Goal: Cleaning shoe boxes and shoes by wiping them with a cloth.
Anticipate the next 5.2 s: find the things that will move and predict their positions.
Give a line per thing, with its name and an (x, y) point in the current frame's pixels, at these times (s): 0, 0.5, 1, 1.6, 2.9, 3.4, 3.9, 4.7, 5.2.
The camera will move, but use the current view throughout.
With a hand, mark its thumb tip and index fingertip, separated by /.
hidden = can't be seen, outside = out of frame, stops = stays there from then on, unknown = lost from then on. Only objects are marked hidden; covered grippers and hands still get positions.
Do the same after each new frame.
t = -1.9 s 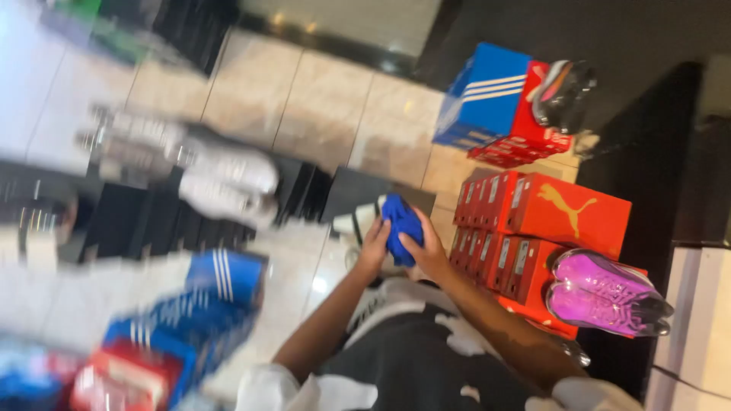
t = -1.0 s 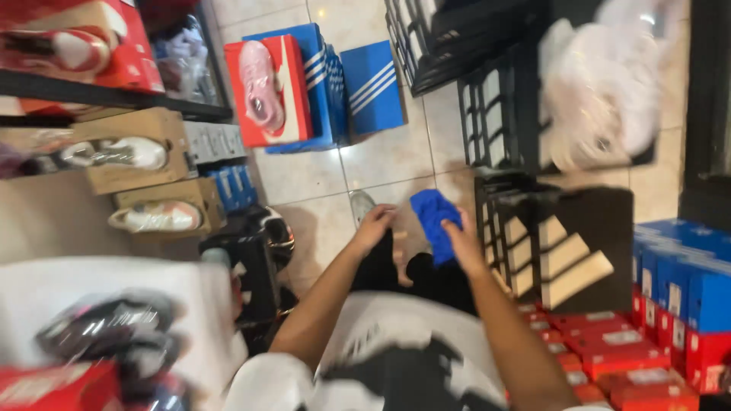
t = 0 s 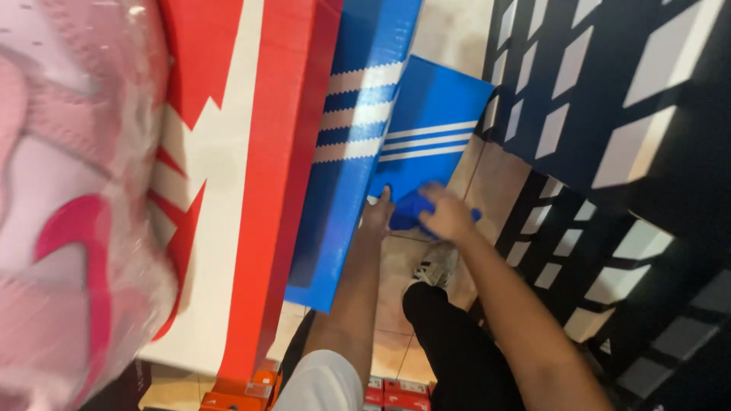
blue cloth: (413, 212) (435, 140) (480, 178) outside outside outside outside outside outside
blue Adidas shoe box: (425, 137) (411, 159) (446, 162) outside outside outside outside outside outside
left hand: (386, 188)/(375, 196) (370, 181)/(365, 182) (379, 182)/(367, 180) (415, 400)/(415, 346) outside outside outside outside outside
right hand: (421, 213)/(419, 189) (432, 134)/(452, 103) (483, 168)/(498, 145) outside outside outside outside outside outside

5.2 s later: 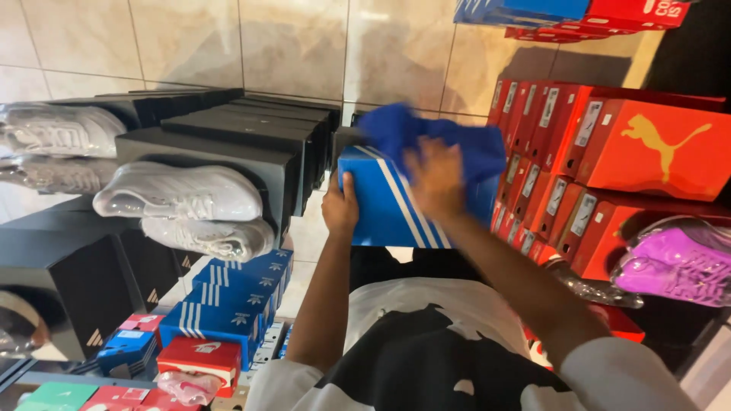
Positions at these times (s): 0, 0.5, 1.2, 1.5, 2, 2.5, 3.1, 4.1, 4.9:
blue cloth: (432, 143) (463, 163) (417, 176) (485, 163) (497, 172) (493, 176) (494, 233) (388, 281) (407, 207)
blue Adidas shoe box: (413, 196) (410, 193) (423, 182) (417, 185) (420, 184) (419, 178) (432, 168) (444, 178) (475, 217)
left hand: (347, 172)/(339, 168) (345, 163)/(345, 160) (343, 159)/(347, 160) (348, 155)/(347, 157) (350, 157)/(344, 157) (354, 150)/(344, 151) (355, 143)/(349, 144) (374, 153)/(366, 153) (386, 188)/(377, 181)
right hand: (407, 161)/(407, 150) (437, 176)/(454, 152) (372, 210)/(366, 182) (441, 182)/(447, 151) (463, 186)/(498, 147) (472, 188)/(494, 169) (523, 224)/(504, 205) (392, 278)/(399, 266) (489, 242)/(568, 196)

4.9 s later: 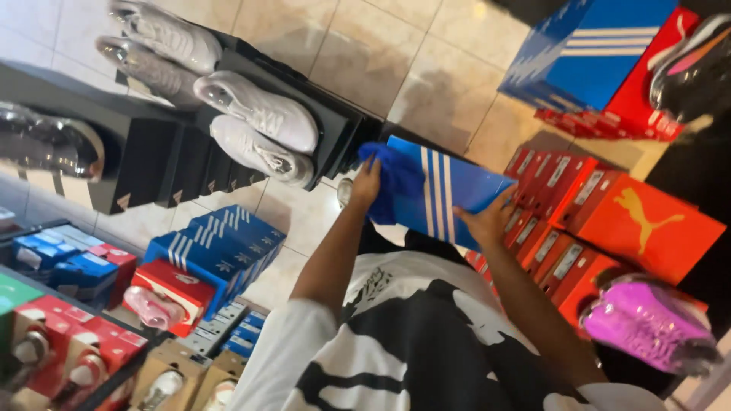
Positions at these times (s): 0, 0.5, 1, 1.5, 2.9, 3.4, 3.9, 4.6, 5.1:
blue cloth: (392, 180) (379, 195) (350, 193) (429, 242) (383, 244) (390, 244) (384, 236) (411, 140) (477, 111)
blue Adidas shoe box: (443, 194) (439, 193) (424, 192) (407, 176) (409, 196) (418, 195) (406, 189) (425, 160) (422, 145)
left hand: (378, 157)/(373, 154) (368, 182)/(371, 182) (334, 185)/(327, 183) (411, 217)/(408, 214) (385, 207)/(385, 204) (394, 232)/(395, 224) (383, 226)/(387, 224) (417, 143)/(405, 114) (479, 137)/(493, 109)
right hand: (448, 211)/(516, 186) (449, 208)/(514, 182) (437, 211)/(484, 187) (421, 194)/(465, 198) (411, 143)/(425, 150) (434, 151)/(436, 146) (424, 162)/(426, 151) (524, 129)/(490, 126) (487, 158)/(488, 153)

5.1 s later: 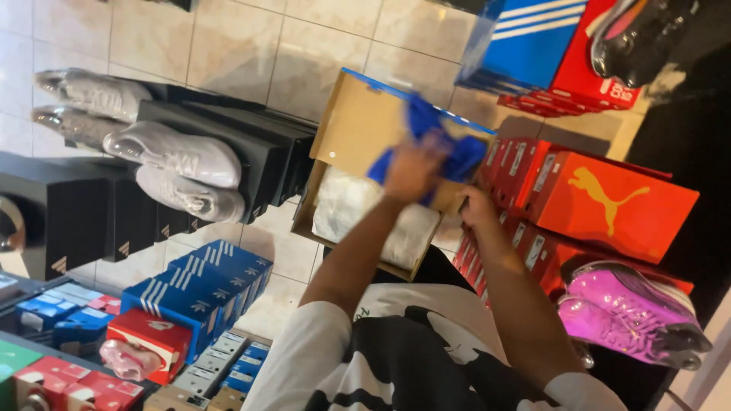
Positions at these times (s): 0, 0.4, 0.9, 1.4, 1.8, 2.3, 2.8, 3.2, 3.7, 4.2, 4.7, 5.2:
blue cloth: (432, 148) (411, 139) (375, 119) (374, 129) (443, 170) (428, 151) (358, 191) (301, 270) (333, 271) (338, 318) (395, 358) (504, 341)
blue Adidas shoe box: (388, 180) (386, 179) (394, 183) (393, 184) (387, 185) (392, 179) (423, 202) (404, 224) (406, 241) (494, 293) (513, 289) (594, 198)
left hand: (439, 174)/(446, 147) (421, 156)/(423, 130) (391, 129)/(386, 110) (392, 138)/(386, 121) (453, 181)/(459, 165) (425, 152)/(426, 149) (347, 203)/(352, 188) (312, 232)/(310, 219) (340, 247)/(336, 238) (346, 296)/(357, 262) (428, 336)/(406, 279) (506, 321)/(470, 277)
right hand: (454, 190)/(455, 184) (446, 200)/(447, 173) (456, 206)/(455, 178) (464, 206)/(461, 176) (458, 206)/(457, 182) (461, 204)/(464, 172) (483, 224)/(488, 203) (449, 272)/(469, 242) (446, 263)/(461, 257) (541, 366)/(542, 326) (634, 308)/(626, 270) (578, 295)/(574, 259)

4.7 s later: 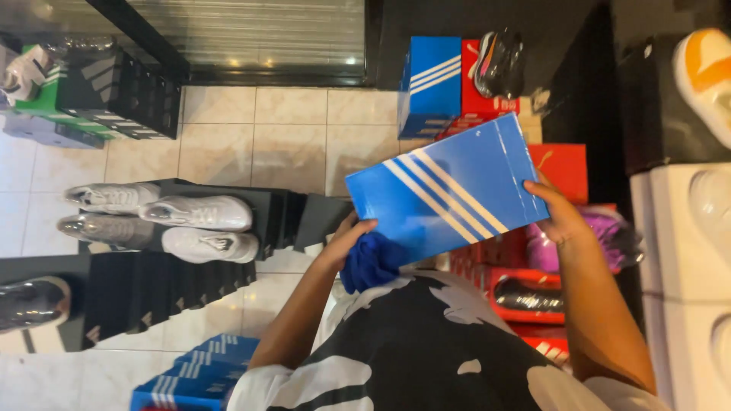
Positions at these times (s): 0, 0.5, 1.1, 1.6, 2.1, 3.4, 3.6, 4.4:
blue cloth: (371, 261) (454, 236) (398, 194) (403, 138) (408, 130) (409, 126) (409, 116) (379, 179)
blue Adidas shoe box: (448, 192) (475, 113) (436, 103) (428, 68) (430, 58) (438, 50) stops
left hand: (385, 219)/(371, 207) (443, 204)/(420, 201) (394, 146)/(386, 151) (401, 102)/(394, 113) (399, 101)/(391, 106) (402, 96)/(394, 104) (385, 95)/(392, 112) (376, 176)/(358, 169)
right hand: (531, 179)/(525, 166) (498, 191)/(493, 174) (469, 132)/(459, 135) (461, 103)/(446, 111) (444, 93)/(438, 103) (455, 85)/(447, 97) (418, 106)/(425, 104) (371, 166)/(367, 150)

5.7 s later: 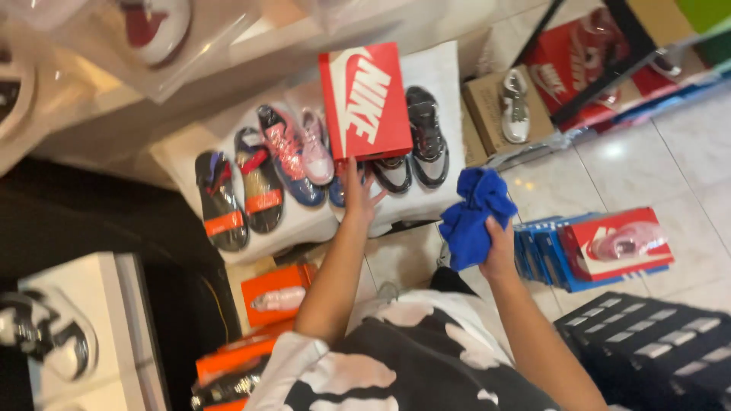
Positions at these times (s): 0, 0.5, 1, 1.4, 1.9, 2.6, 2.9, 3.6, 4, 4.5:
blue cloth: (475, 217) (463, 139) (370, 124) (376, 156) (454, 194) (587, 303) (589, 345) outside outside outside
red Nike shoe box: (365, 102) (374, 110) (419, 138) (428, 165) (428, 166) (492, 253) (536, 262) (610, 334) outside outside
left hand: (352, 152)/(349, 163) (363, 139)/(336, 157) (393, 173)/(352, 161) (405, 203)/(358, 168) (386, 192)/(364, 155) (443, 224)/(449, 202) (512, 224)/(512, 228) (596, 276)/(575, 290) (581, 359)/(573, 337) outside
right hand: (486, 215)/(496, 198) (467, 140)/(474, 116) (397, 154)/(377, 118) (377, 153)/(372, 139) (434, 218)/(462, 191) (580, 289)/(603, 242) (593, 347)/(606, 338) (565, 373)/(614, 410) outside outside

